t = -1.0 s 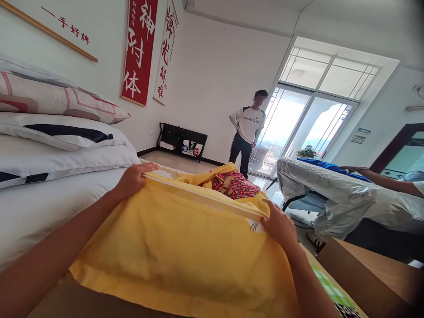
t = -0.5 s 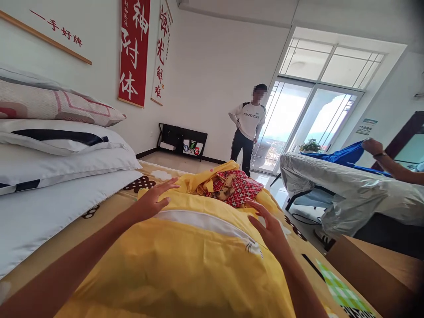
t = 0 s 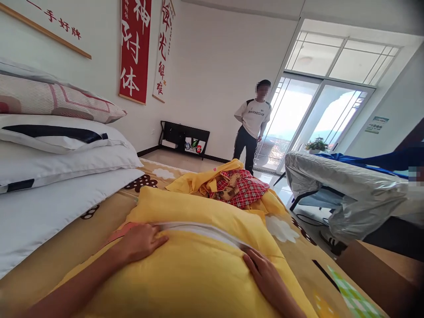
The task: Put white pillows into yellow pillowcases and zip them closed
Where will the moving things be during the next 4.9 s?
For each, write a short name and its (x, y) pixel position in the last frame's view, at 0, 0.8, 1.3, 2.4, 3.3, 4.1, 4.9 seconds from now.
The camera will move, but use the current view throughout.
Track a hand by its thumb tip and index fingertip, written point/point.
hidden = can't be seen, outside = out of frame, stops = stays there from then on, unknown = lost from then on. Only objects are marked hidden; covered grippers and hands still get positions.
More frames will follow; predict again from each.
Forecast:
pillow in yellow zippered pillowcase: (189, 265) (167, 252) (160, 249) (161, 251) (199, 260) (202, 253) (217, 260)
left hand: (171, 230)/(161, 238) (150, 212)/(150, 213) (134, 228)/(137, 226) (131, 220)/(130, 222) (198, 226)/(183, 238) (260, 258)/(252, 255) (278, 241)/(269, 245)
right hand: (242, 251)/(240, 256) (181, 240)/(176, 236) (152, 235)/(151, 230) (201, 235)/(199, 236) (241, 242)/(247, 256) (261, 260)/(261, 253) (273, 249)/(267, 238)

